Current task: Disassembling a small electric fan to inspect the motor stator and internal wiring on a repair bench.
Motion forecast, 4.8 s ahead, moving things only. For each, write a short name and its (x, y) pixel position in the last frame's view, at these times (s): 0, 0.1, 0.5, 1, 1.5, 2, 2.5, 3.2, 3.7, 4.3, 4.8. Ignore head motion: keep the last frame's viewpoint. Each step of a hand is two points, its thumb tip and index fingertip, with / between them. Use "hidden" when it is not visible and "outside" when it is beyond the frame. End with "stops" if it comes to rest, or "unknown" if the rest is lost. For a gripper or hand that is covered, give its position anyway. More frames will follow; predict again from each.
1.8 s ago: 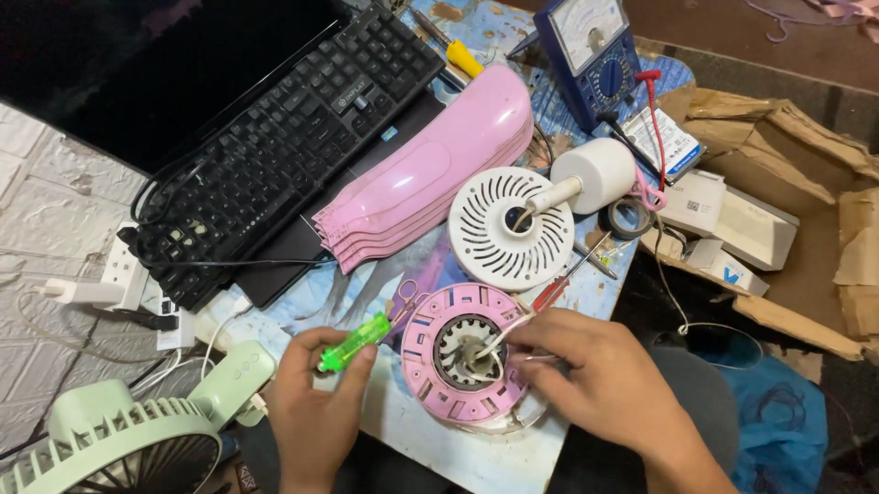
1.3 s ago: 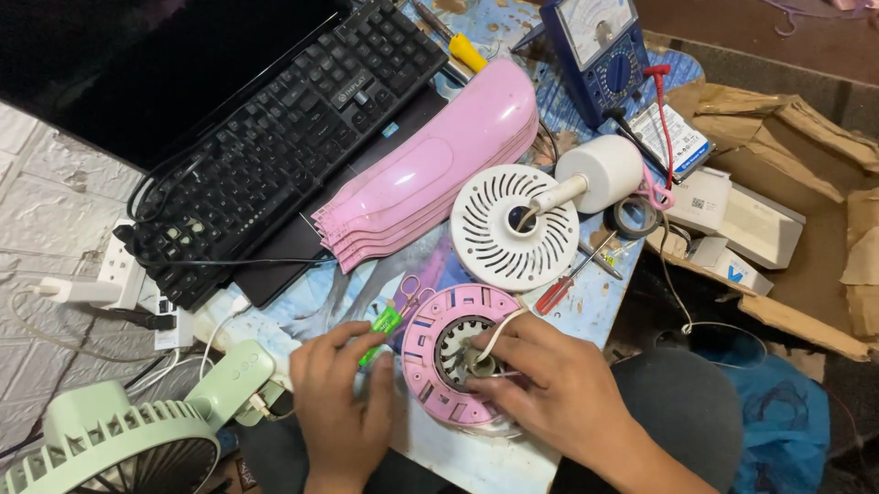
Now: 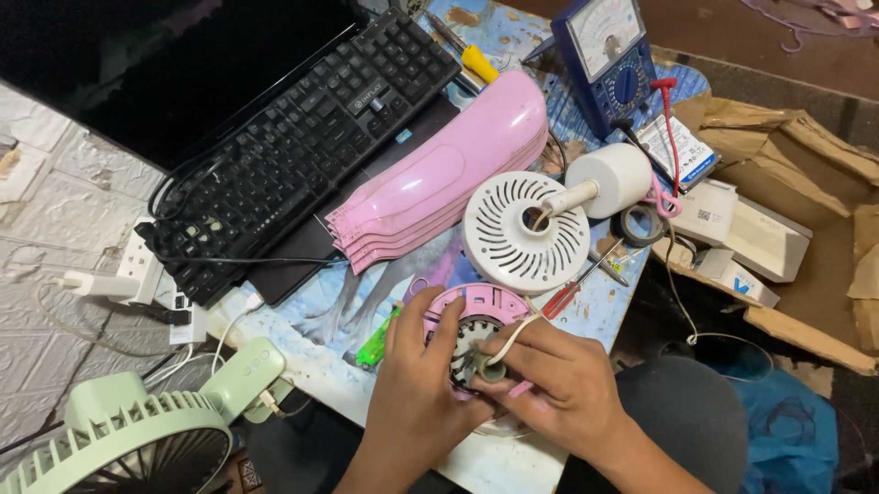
metal motor stator with white wires: (477, 353) (478, 350) (478, 349) (480, 350) (530, 325) (540, 318) (544, 333) (534, 335) (519, 336) (507, 344) (509, 348)
round pink rotor housing: (477, 343) (477, 343) (474, 344) (476, 352) (482, 355) (477, 359) stops
pink tweezers: (519, 390) (522, 381) (519, 381) (522, 373) (601, 328) (615, 307) hidden hidden (612, 330) (597, 344) (595, 344)
left hand: (497, 395)/(463, 304) (493, 396)/(469, 309) (489, 389)/(467, 313) (496, 390)/(469, 321) (491, 378)/(463, 317) (457, 346)/(457, 322) (561, 399)/(520, 302) (559, 377)/(504, 295) (523, 381)/(500, 287) (501, 382)/(492, 302) (493, 382)/(495, 319)
right hand: (484, 381)/(482, 350) (483, 380)/(480, 342) (501, 367)/(483, 337) (498, 361)/(491, 330) (562, 320)/(549, 285) (572, 298)/(558, 284) (567, 301)/(545, 290) (561, 306)/(537, 297) (556, 329)/(549, 304) (541, 344)/(539, 313) (538, 343)/(534, 309)

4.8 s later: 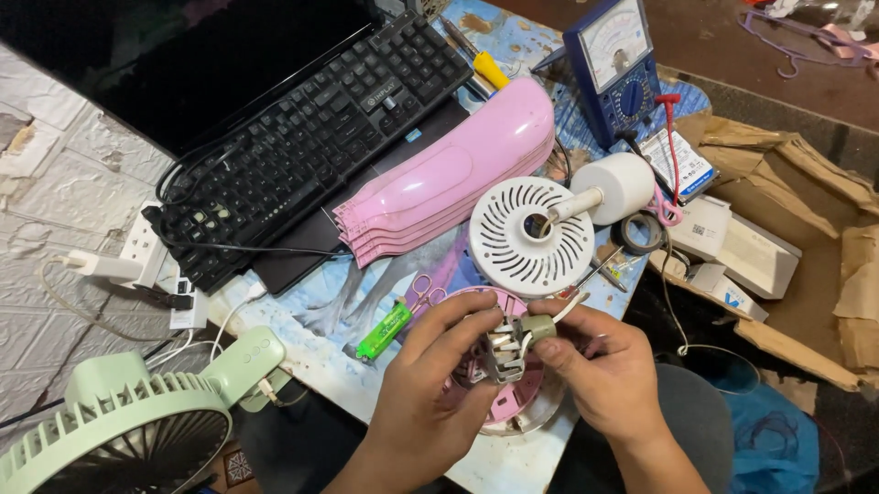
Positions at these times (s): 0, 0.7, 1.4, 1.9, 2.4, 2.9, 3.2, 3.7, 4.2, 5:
metal motor stator with white wires: (511, 346) (507, 352) (453, 330) (447, 335) (428, 306) (424, 295) (416, 288) (417, 278) (428, 278) (439, 244)
round pink rotor housing: (483, 357) (483, 357) (483, 357) (483, 357) (483, 357) (478, 358) (479, 367) (472, 383) (427, 356) (427, 356)
pink tweezers: (593, 346) (587, 346) (617, 333) (569, 350) (583, 371) hidden hidden hidden (519, 400) (552, 335)
white round fan cover: (540, 410) (540, 410) (540, 410) (540, 410) (540, 410) (551, 354) (555, 356) (554, 362) (510, 369) (510, 369)
left hand: (496, 376)/(500, 315) (495, 384)/(483, 305) (458, 372)/(435, 288) (442, 369)/(432, 297) (425, 337)/(413, 277) (419, 323)/(417, 268) (405, 320)/(406, 260) (406, 308)/(407, 246) (419, 308)/(416, 251) (432, 277)/(423, 221)
right hand: (538, 343)/(534, 310) (537, 343)/(528, 308) (565, 320)/(556, 321) (534, 330)/(523, 321) (536, 355)/(535, 344) (469, 429)/(483, 379) (477, 427)/(489, 383) (462, 437)/(477, 393) (507, 384)/(514, 357) (564, 337)/(577, 322)

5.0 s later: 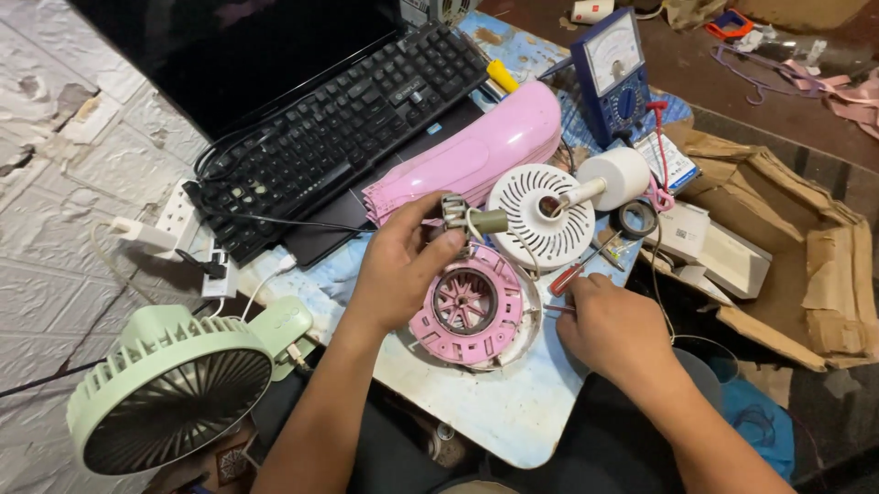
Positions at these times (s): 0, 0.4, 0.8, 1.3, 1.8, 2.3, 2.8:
metal motor stator with white wires: (464, 215) (466, 215) (462, 217) (461, 223) (453, 219) (464, 251) (530, 293)
pink tweezers: (558, 309) (545, 366) (441, 431) hidden hidden hidden (374, 324)
left hand: (459, 242)/(448, 197) (461, 229)/(447, 189) (458, 234)/(448, 191) (456, 242)/(444, 193) (447, 238)/(438, 191) (464, 281)/(449, 210) (535, 333)/(517, 251)
right hand: (566, 315)/(577, 303) (555, 370)/(563, 356) (451, 436)/(453, 372) (388, 366)/(394, 363) (365, 353)/(385, 330) (390, 370)/(375, 353) (544, 371)/(584, 316)

